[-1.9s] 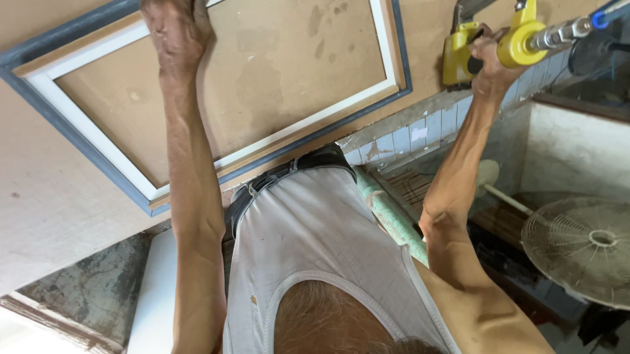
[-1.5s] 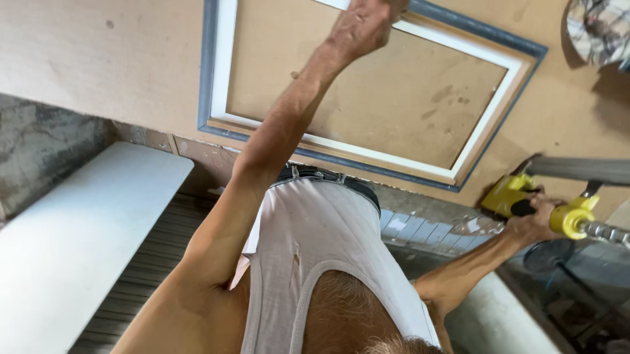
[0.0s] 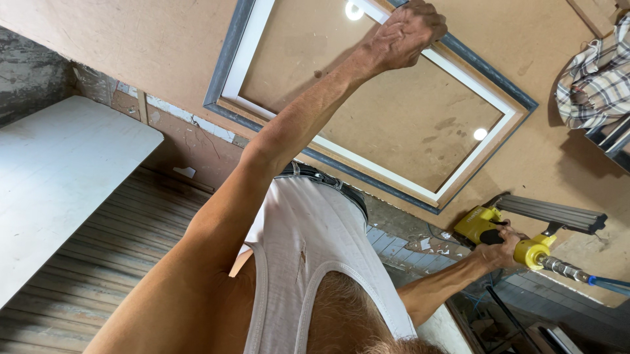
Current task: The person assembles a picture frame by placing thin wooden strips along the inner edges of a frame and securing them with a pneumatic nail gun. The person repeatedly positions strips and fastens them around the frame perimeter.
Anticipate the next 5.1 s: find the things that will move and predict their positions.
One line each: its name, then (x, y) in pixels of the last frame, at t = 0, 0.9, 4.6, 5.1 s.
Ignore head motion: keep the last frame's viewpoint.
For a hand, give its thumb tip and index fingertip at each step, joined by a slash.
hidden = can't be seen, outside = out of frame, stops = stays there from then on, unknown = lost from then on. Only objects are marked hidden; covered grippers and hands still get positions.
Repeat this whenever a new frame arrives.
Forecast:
yellow pneumatic nail gun: (504, 234) (510, 242) (422, 121) (513, 235)
long thin wooden strip: (418, 37) (374, 18) hidden (501, 68)
left hand: (422, 27)/(430, 34) (416, 54)/(416, 50) unknown
right hand: (510, 234)/(519, 237) (503, 242)/(529, 245) (422, 141)/(428, 146) (546, 242)/(542, 238)

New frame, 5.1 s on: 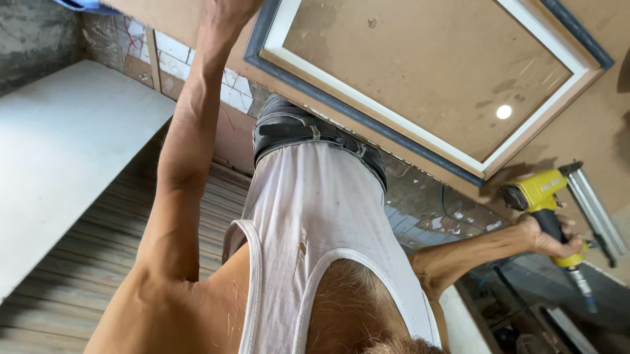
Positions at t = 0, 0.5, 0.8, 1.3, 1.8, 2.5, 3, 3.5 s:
yellow pneumatic nail gun: (551, 208) (566, 181) stops
grey and white picture frame: hidden (422, 50) (434, 21) outside outside hidden hidden hidden
long thin wooden strip: (551, 25) outside outside hidden hidden hidden hidden hidden
right hand: (583, 217)/(578, 213) (499, 190)/(492, 189) (435, 151)/(440, 138) outside outside outside unknown

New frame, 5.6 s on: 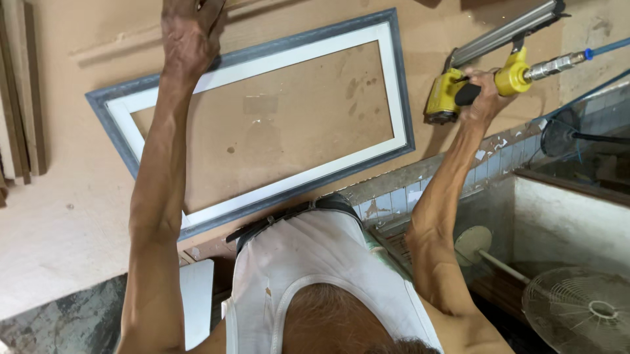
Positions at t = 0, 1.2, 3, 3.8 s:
yellow pneumatic nail gun: (477, 84) (475, 87) (462, 93) (399, 85)
long thin wooden strip: (182, 29) (233, 72) (232, 73) (227, 78)
left hand: (219, 22)/(221, 6) (257, 66)/(264, 54) (295, 58)/(297, 53) (300, 59)/(305, 55)
right hand: (482, 74)/(495, 70) (482, 71)/(488, 73) (469, 92)/(478, 86) (405, 89)/(412, 81)

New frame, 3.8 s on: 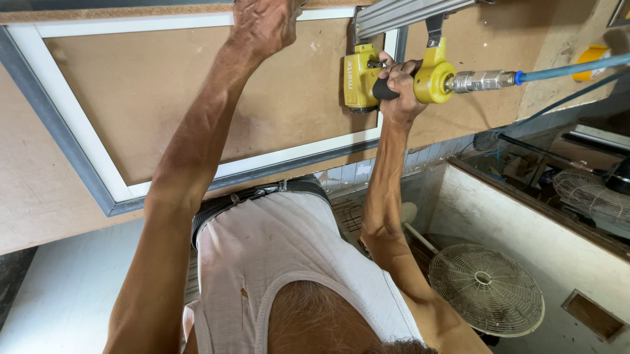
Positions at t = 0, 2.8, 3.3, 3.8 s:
yellow pneumatic nail gun: (396, 74) (308, 59) (290, 38) (285, 33)
long thin wooden strip: (192, 11) outside stops
right hand: (398, 77)/(408, 71) (313, 69)/(319, 53) (294, 46)/(296, 33) (289, 46)/(288, 26)

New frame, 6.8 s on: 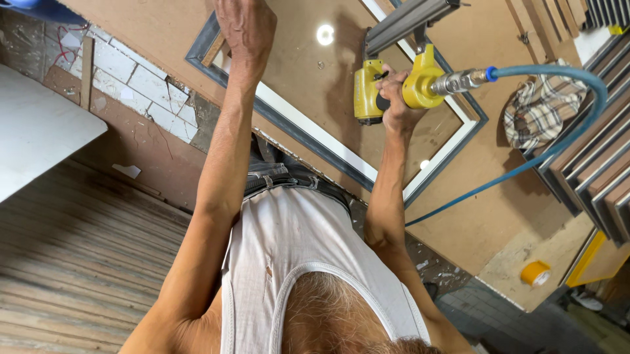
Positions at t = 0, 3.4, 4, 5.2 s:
yellow pneumatic nail gun: (396, 84) (455, 224) (475, 214) (472, 218)
grey and white picture frame: (337, 79) (348, 91) (320, 125) hidden
right hand: (390, 84)/(395, 83) (458, 226)/(472, 224) (484, 216)/(492, 215) (478, 223)/(484, 223)

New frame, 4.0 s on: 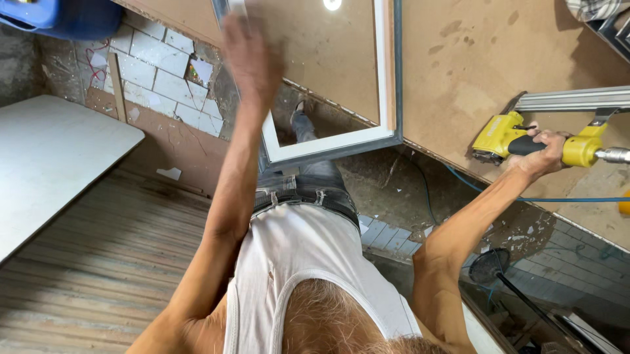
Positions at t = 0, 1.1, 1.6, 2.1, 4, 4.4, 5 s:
yellow pneumatic nail gun: (539, 136) (537, 141) (545, 116) (550, 119) outside outside outside
grey and white picture frame: (320, 54) hidden (375, 2) outside stops
long thin wooden strip: (391, 54) hidden (332, 46) (324, 42) stops
right hand: (553, 134)/(565, 132) (546, 145)/(555, 143) (552, 114)/(572, 109) (569, 119)/(584, 114) (623, 19)/outside (564, 9)/outside outside

